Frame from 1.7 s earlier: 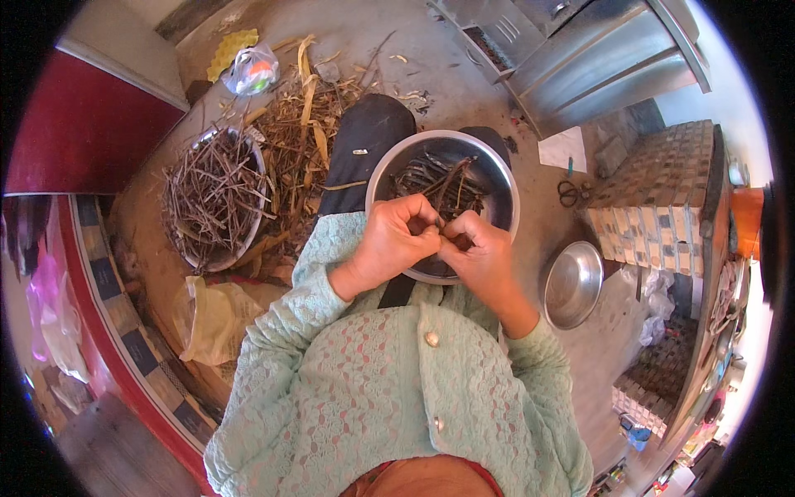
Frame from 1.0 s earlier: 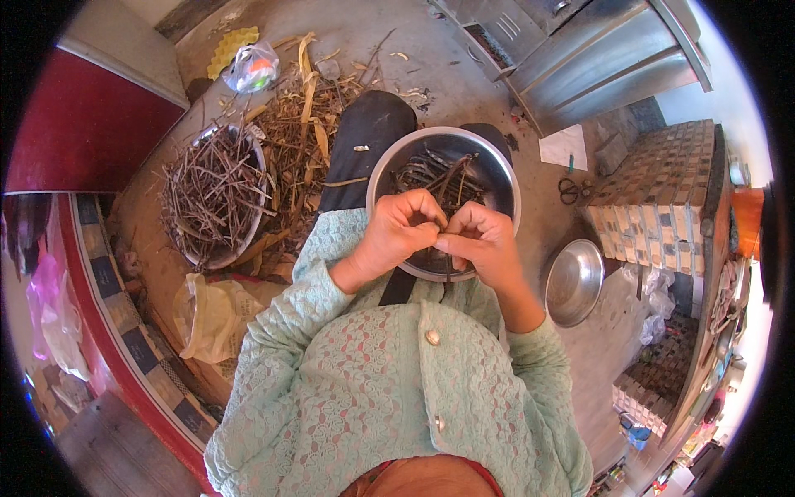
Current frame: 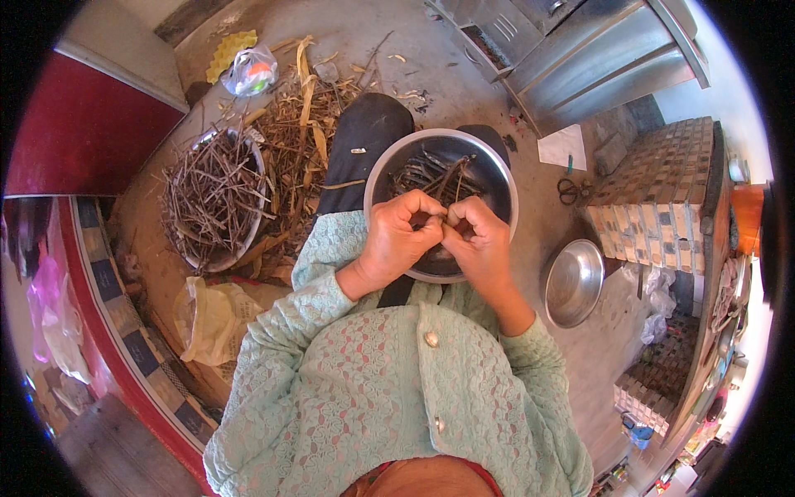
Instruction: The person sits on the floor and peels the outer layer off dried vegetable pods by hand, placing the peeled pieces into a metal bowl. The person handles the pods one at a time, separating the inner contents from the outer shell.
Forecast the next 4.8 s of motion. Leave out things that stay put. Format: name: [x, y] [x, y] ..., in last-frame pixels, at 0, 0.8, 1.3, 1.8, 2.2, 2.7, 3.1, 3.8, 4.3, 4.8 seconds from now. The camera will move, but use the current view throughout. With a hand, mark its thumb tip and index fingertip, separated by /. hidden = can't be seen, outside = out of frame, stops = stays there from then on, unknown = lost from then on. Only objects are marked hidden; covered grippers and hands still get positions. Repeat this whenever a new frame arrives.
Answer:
left hand: [436, 218]/[438, 217] [438, 217]/[447, 215] [436, 222]/[437, 219] [428, 213]/[433, 212] [418, 193]/[425, 194] [411, 189]/[415, 190] [421, 193]/[420, 196] [425, 198]/[427, 197] [436, 203]/[434, 199] [431, 209]/[431, 205]
right hand: [441, 229]/[452, 224] [446, 229]/[456, 225] [445, 231]/[455, 226] [446, 231]/[453, 226] [466, 223]/[470, 218] [475, 209]/[480, 206] [459, 216]/[456, 209] [449, 235]/[446, 222] [449, 233]/[441, 213] [447, 242]/[440, 218]

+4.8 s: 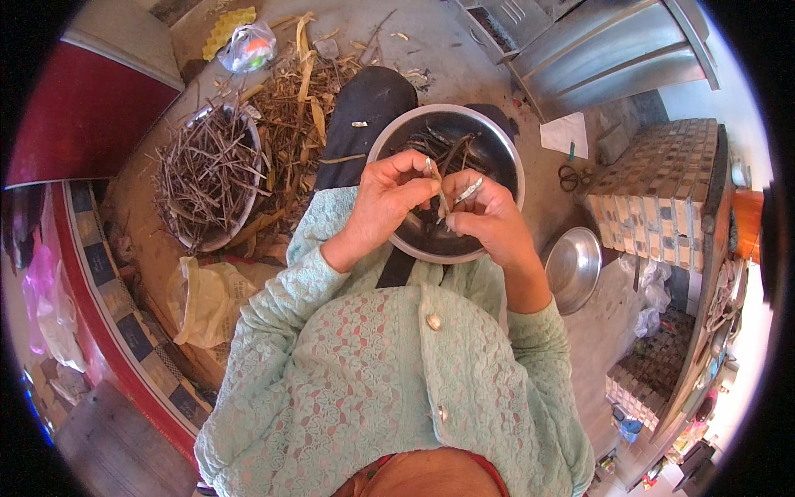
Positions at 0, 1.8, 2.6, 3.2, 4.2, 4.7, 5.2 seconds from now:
dark dried bean pod: [443, 199] [475, 183] [474, 186] hidden hidden hidden hidden
dark dried bean pod: hidden hidden hidden hidden [522, 150] [523, 164] [510, 160]
left hand: [434, 186]/[434, 182] [447, 199]/[451, 194] [439, 193]/[442, 183] [260, 146]/[253, 137] [420, 211]/[463, 154] [435, 239]/[450, 194] [448, 240]/[463, 191]
right hand: [450, 221]/[444, 196] [487, 193]/[485, 170] [494, 187]/[510, 169] [464, 171]/[450, 158] [510, 164]/[509, 151] [509, 177]/[511, 163] [500, 175]/[500, 166]

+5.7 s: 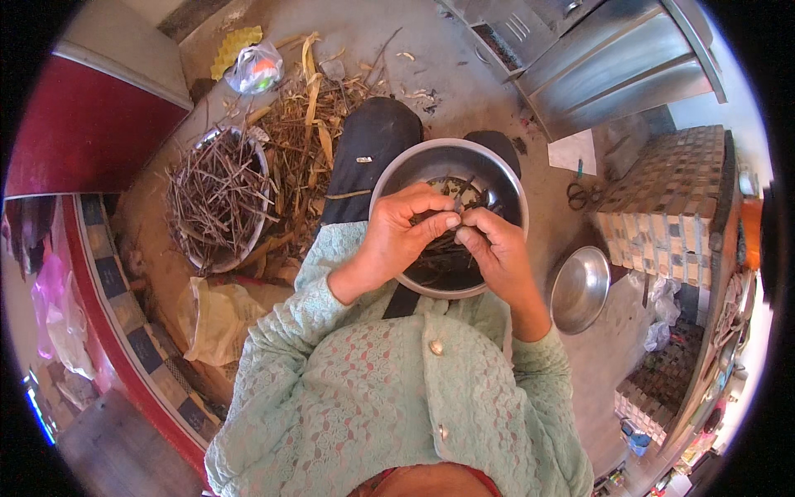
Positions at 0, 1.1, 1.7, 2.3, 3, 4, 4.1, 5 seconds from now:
dark dried bean pod: [461, 216] [450, 221] [453, 219] [454, 219] [456, 223] [445, 227] stops
left hand: [455, 222]/[452, 214] [446, 224]/[439, 221] [448, 222]/[442, 219] [447, 220]/[446, 220] [450, 226]/[446, 224] [438, 228]/[438, 227] [441, 230]/[441, 229] [440, 239]/[442, 232]
right hand: [460, 234]/[465, 226] [452, 233]/[463, 229] [452, 231]/[461, 229] [454, 230]/[463, 225] [456, 231]/[465, 226] [448, 238]/[455, 231] [448, 240]/[457, 234] [445, 247]/[457, 241]

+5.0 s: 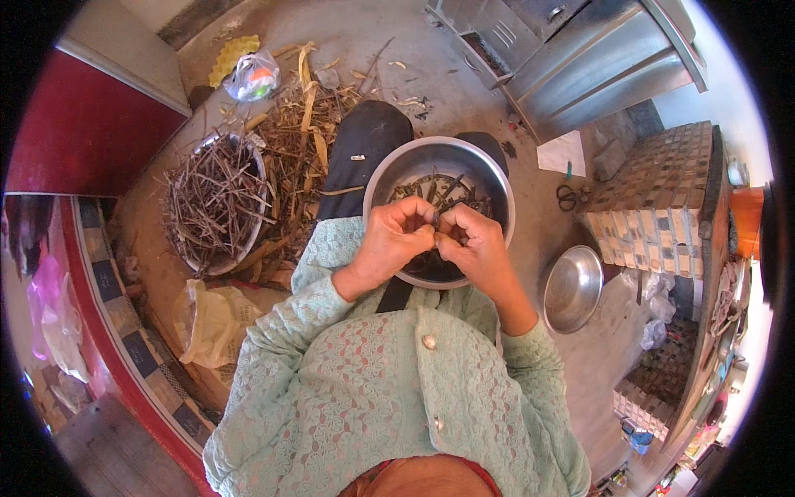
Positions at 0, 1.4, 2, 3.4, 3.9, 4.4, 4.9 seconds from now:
dark dried bean pod: [436, 225] [433, 205] [437, 209] [441, 201] [442, 219] [439, 213] [435, 201]
left hand: [431, 231]/[433, 224] [423, 201]/[427, 182] [414, 195]/[415, 178] [424, 206]/[419, 188] [428, 215]/[431, 205] [420, 209]/[426, 196] [417, 205]/[419, 193]
right hand: [436, 239]/[447, 232] [452, 215]/[451, 207] [470, 202]/[467, 200] [440, 216]/[450, 210] [458, 227]/[459, 221] [456, 223]/[460, 215] [454, 213]/[460, 208]

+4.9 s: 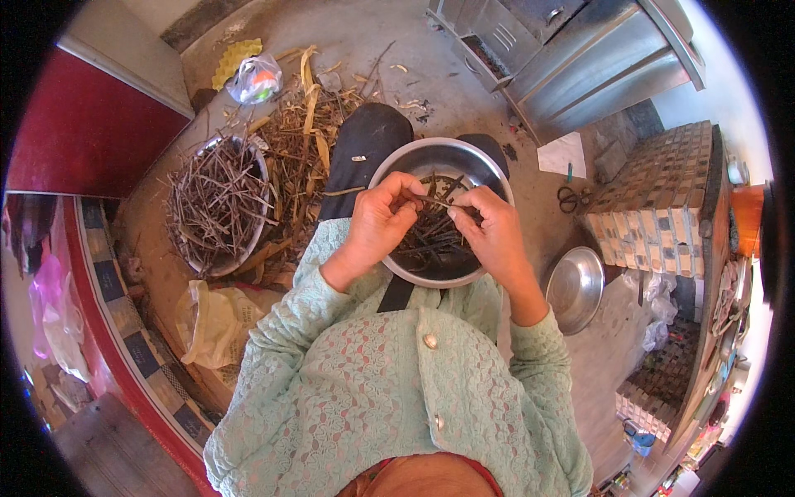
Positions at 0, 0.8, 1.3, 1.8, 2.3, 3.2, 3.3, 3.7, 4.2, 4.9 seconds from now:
dark dried bean pod: [436, 201] [436, 209] [433, 213] [449, 193] [448, 190] [432, 207] [432, 208] [431, 198] [428, 231] [381, 200]
left hand: [418, 206]/[420, 193] [425, 210]/[424, 203] [414, 204]/[417, 203] [423, 198]/[434, 195] [417, 196]/[434, 178] [424, 193]/[433, 191] [424, 193]/[433, 191] [404, 180]/[414, 170] [443, 218]/[451, 211] [379, 187]/[389, 192]
right hand: [455, 213]/[461, 208] [452, 215]/[460, 213] [445, 222]/[455, 220] [465, 209]/[466, 206] [465, 207]/[454, 195] [452, 218]/[443, 202] [454, 220]/[444, 203] [464, 210]/[462, 195] [471, 202]/[474, 195] [467, 202]/[462, 192]

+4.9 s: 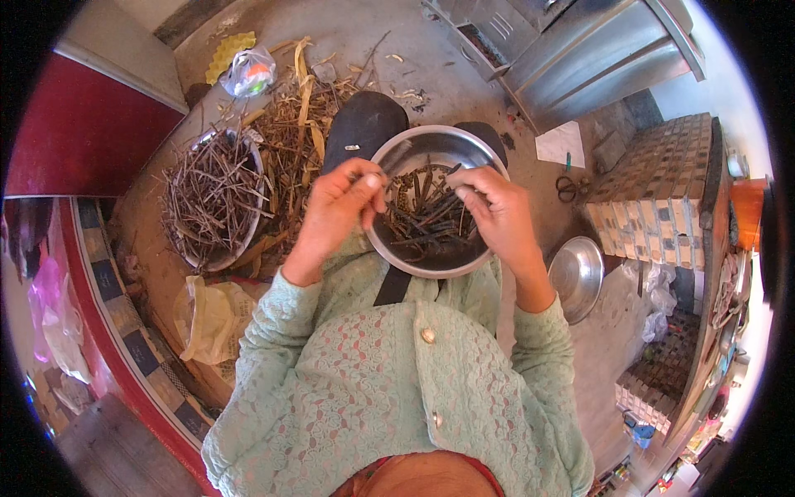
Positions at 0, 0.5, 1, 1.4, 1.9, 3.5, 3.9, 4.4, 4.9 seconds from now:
dark dried bean pod: hidden hidden [471, 170] [463, 177] [460, 193] [430, 198] [428, 197] [424, 197] [430, 200]
left hand: [374, 176]/[384, 182] [265, 171]/[249, 154] [398, 220]/[407, 205] [401, 213]/[402, 203] [440, 222]/[442, 219] [426, 206]/[428, 208] [425, 208]/[431, 206] [422, 209]/[427, 210] [425, 208]/[421, 210]
right hand: [465, 191]/[459, 181] [451, 214]/[450, 206] [464, 191]/[472, 182] [464, 189]/[464, 168] [446, 205]/[451, 205] [428, 220]/[445, 219] stops

